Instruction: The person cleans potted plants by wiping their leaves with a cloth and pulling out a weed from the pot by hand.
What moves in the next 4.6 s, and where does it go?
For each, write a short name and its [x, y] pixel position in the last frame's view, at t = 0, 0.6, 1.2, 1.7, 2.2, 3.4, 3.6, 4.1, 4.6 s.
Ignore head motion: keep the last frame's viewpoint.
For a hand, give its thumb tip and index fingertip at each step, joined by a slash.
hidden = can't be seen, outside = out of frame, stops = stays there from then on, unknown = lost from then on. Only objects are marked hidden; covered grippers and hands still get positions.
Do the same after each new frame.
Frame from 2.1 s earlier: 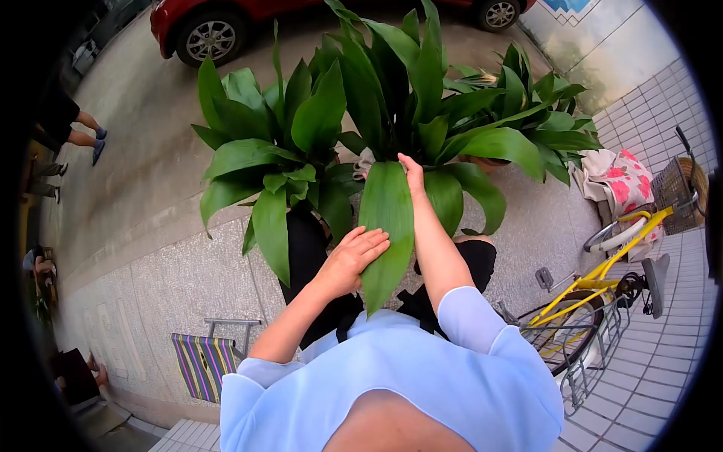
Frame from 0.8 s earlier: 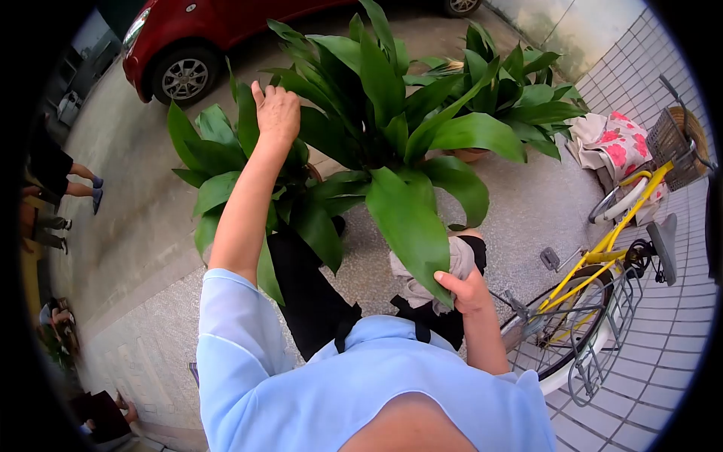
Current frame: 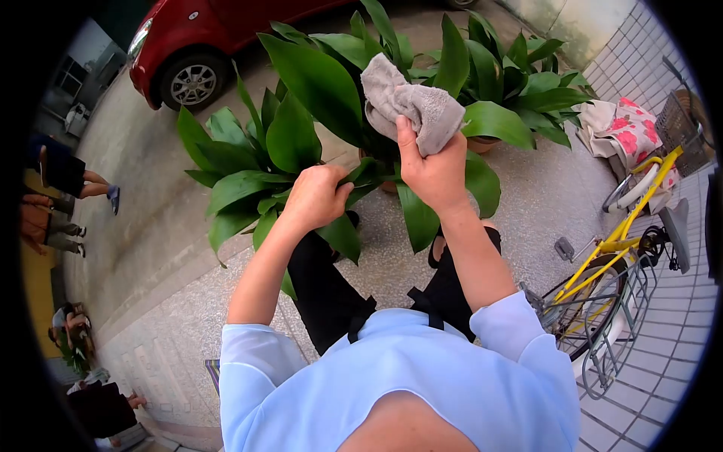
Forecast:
grey cleaning cloth: [409, 106] [344, 185] [371, 211] [414, 236] [371, 216] [397, 207] [395, 225] [463, 206] [353, 176]
left hand: [347, 188]/[337, 184] [366, 247]/[369, 241] [365, 245]/[363, 233] [372, 279]/[373, 265] [366, 285]/[367, 275] [342, 228]/[329, 195] [379, 219]/[374, 189] [320, 184]/[337, 176] [312, 204]/[338, 185]
right hand: [400, 124]/[405, 106] [371, 151]/[360, 168] [366, 208]/[360, 201] [412, 235]/[407, 224] [375, 226]/[384, 207] [393, 217]/[393, 203] [388, 240]/[392, 220] [463, 217]/[465, 202] [349, 187]/[358, 169]

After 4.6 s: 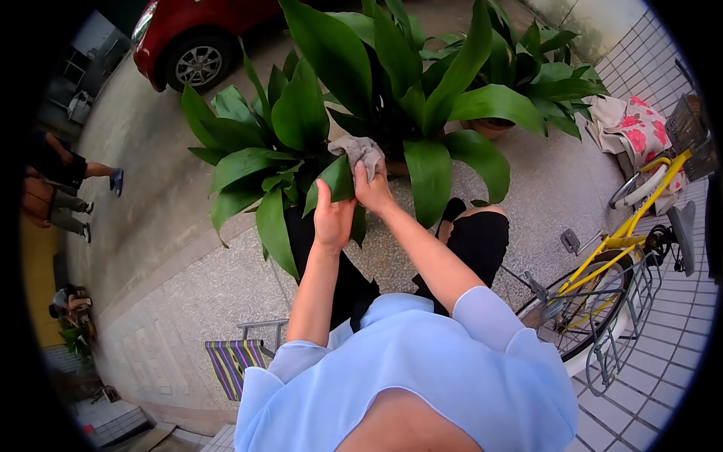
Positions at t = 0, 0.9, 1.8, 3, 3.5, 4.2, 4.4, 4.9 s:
grey cleaning cloth: [360, 154] [384, 182] [410, 201] [399, 128] [363, 106] [432, 142] [433, 154] [442, 121]
left hand: [318, 179]/[346, 161] [319, 172]/[354, 153] [375, 104]/[369, 89] [316, 85]/[334, 79] [347, 102]/[356, 97] [370, 128]/[390, 151] [384, 138]/[409, 148] [399, 165]/[408, 156]
right hand: [357, 164]/[366, 146] [436, 158]/[392, 149] [434, 183]/[409, 177] [401, 110]/[396, 119] [384, 84]/[359, 83] [412, 148]/[414, 141] [415, 165]/[422, 154] [428, 147]/[427, 130]

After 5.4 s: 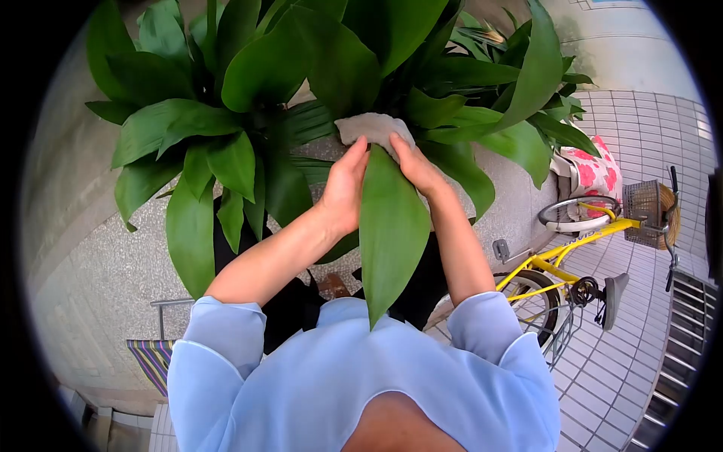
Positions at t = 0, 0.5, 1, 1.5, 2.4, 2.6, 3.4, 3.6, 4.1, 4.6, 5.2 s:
grey cleaning cloth: [377, 131] [325, 206] [362, 180] [374, 129] [306, 223] [318, 200] [424, 153] [435, 148] [505, 148] [646, 285] [442, 168]
left hand: [363, 138]/[397, 147] [321, 126]/[372, 148] [322, 123]/[365, 119] [335, 119]/[386, 118] [328, 120]/[386, 136] [333, 124]/[385, 138] [403, 154]/[425, 138] [378, 117]/[377, 86] [416, 161]/[422, 129] [421, 127]/[432, 112] [416, 171]/[446, 129]
right hand: [389, 137]/[382, 137] [328, 256]/[350, 188] [344, 228]/[378, 168] [370, 147]/[383, 128] [305, 290]/[287, 253] [311, 270]/[299, 225] [391, 135]/[398, 129] [420, 124]/[436, 110] [492, 123]/[502, 116] [668, 291]/[678, 260] [472, 162]/[445, 113]

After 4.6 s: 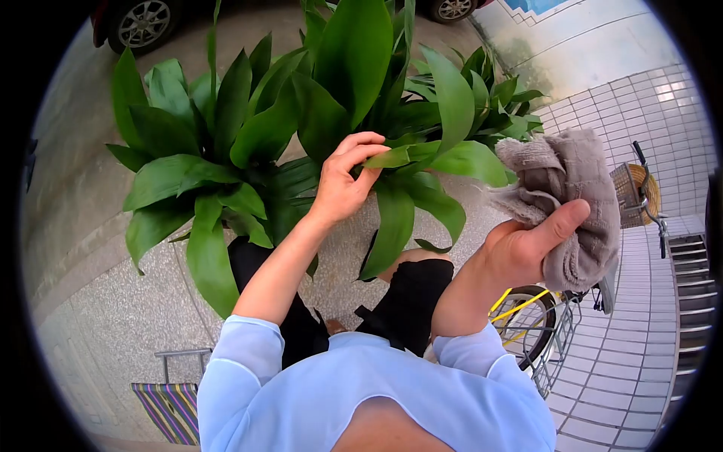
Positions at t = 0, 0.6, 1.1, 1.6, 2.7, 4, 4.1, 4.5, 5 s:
grey cleaning cloth: [561, 206] [402, 190] [406, 193] [436, 191] [462, 233] [482, 204] [455, 199] [429, 194] [443, 202]
left hand: [380, 161]/[386, 148] [375, 186]/[395, 157] [385, 205]/[385, 163] [383, 229]/[395, 158] [395, 216]/[401, 152] [380, 195]/[386, 142] [384, 200]/[396, 148] [399, 234]/[407, 221] [398, 234]/[392, 229]
right hand: [582, 199]/[586, 177] [421, 178]/[398, 149] [362, 205]/[389, 164] [420, 194]/[425, 177] [439, 213]/[448, 188] [457, 219]/[463, 187] [425, 217]/[432, 186] [395, 197]/[401, 167] [422, 182]/[433, 153]

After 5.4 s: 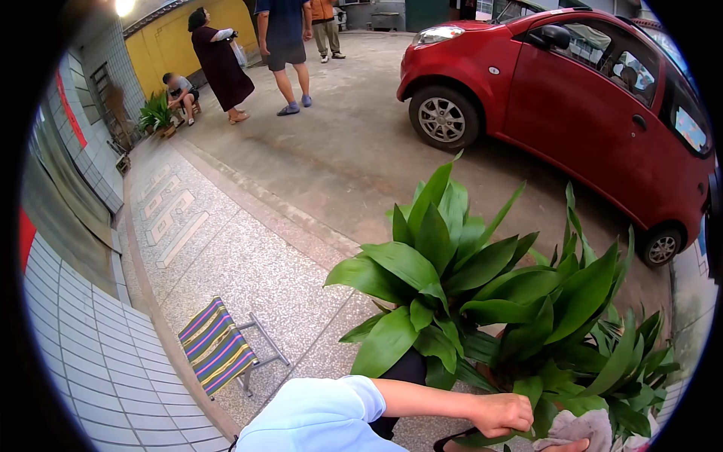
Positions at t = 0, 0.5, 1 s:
grey cleaning cloth: [577, 433] [576, 424] [607, 374]
left hand: [504, 434]/[520, 430] [526, 417]/[556, 389] [548, 364]/[550, 357]
right hand: [586, 420]/[605, 410] [585, 411]/[605, 402] [603, 371]/[607, 369]

